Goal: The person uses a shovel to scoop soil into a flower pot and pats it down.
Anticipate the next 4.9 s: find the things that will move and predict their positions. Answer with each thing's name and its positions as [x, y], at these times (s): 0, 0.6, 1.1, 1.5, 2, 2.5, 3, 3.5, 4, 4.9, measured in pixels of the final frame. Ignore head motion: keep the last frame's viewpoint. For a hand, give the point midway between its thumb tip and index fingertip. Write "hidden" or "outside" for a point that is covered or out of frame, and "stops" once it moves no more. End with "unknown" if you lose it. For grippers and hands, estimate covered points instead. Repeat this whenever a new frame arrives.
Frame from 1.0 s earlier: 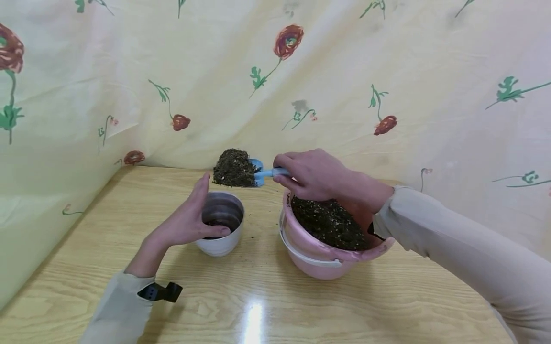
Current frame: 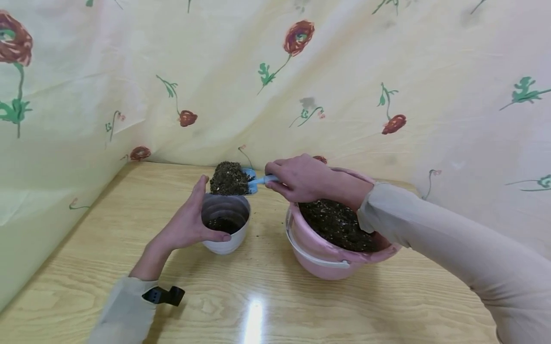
small blue plastic shovel: [250, 183] [249, 191] [251, 196] [250, 200] [248, 202] [248, 198] [261, 195] [272, 183] [303, 164] [350, 171]
right hand: [278, 183] [276, 189] [277, 194] [275, 197] [275, 195] [276, 188] [293, 185] [308, 176] [346, 164] [392, 174]

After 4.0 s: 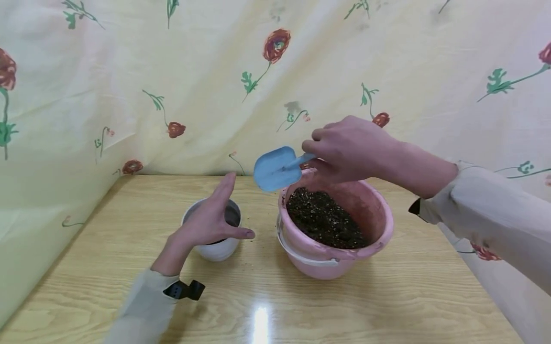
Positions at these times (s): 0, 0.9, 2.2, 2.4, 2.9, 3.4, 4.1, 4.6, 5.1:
small blue plastic shovel: [285, 166] [333, 171] [329, 185] [326, 186] [323, 196] [324, 209] [329, 219] [326, 215] [324, 216]
left hand: [254, 201] [292, 201] [318, 203] stops
right hand: [326, 164] [373, 170] [357, 182] [353, 181] [347, 195] [351, 205] [350, 218] [345, 217] [343, 217]

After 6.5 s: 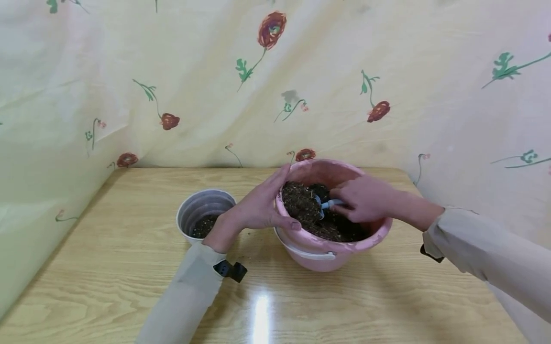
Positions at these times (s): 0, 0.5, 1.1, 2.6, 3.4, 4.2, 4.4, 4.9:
small blue plastic shovel: [323, 204] [327, 199] [337, 193] [339, 187] [337, 179] [331, 176] [326, 174] [315, 173]
right hand: [344, 208] [350, 203] [359, 195] [361, 187] [363, 187] [359, 184] [350, 180] [332, 173]

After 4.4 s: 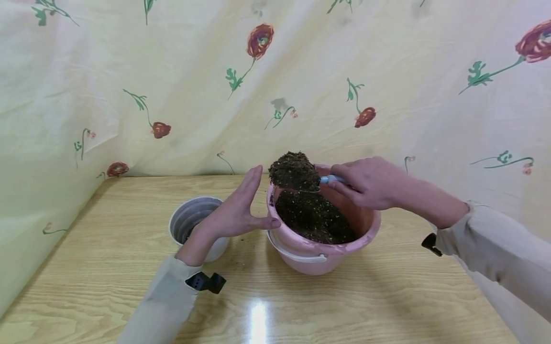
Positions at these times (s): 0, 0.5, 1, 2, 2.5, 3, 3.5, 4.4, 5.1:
small blue plastic shovel: [316, 179] [305, 177] [292, 175] [268, 178] [252, 178] [241, 180] [232, 186] [224, 194] [225, 200]
right hand: [339, 183] [321, 178] [311, 178] [296, 182] [281, 183] [270, 183] [260, 188] [251, 195] [251, 199]

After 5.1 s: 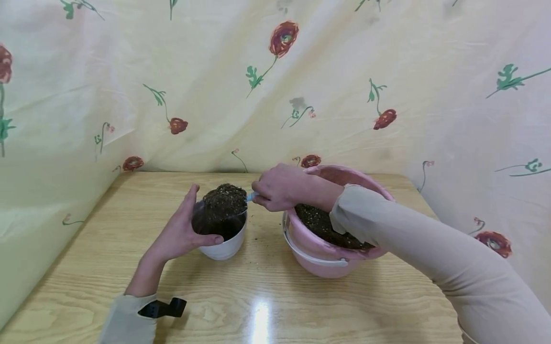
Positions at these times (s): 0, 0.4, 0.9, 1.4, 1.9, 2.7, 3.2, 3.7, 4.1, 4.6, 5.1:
small blue plastic shovel: [244, 199] [245, 201] [246, 201] [245, 199] [242, 202] [255, 189] [272, 181] [295, 176] [315, 174] [335, 182] [350, 191]
right hand: [269, 199] [270, 199] [273, 196] [271, 193] [272, 193] [292, 181] [310, 177] [331, 179] [357, 182] [374, 188] [388, 198]

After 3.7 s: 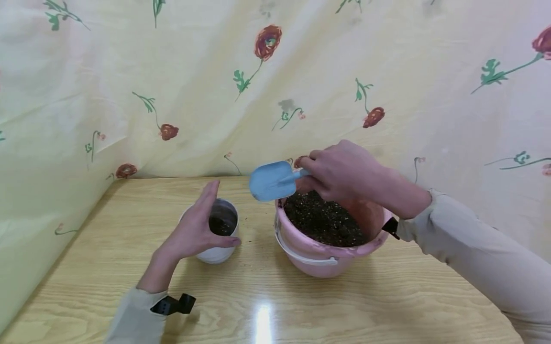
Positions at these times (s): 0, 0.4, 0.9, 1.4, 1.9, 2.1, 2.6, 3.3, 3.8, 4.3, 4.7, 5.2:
small blue plastic shovel: [281, 179] [301, 176] [322, 183] [338, 192] [346, 197] [348, 196] [345, 191] [324, 189] [316, 195] [314, 195] [308, 198] [311, 210]
left hand: [238, 209] [254, 205] [276, 201] [295, 199] [308, 198] [312, 198] stops
right hand: [317, 180] [342, 182] [361, 188] [376, 197] [383, 201] [384, 200] [377, 193] [355, 188] [342, 193] [337, 190] [330, 190] [332, 198]

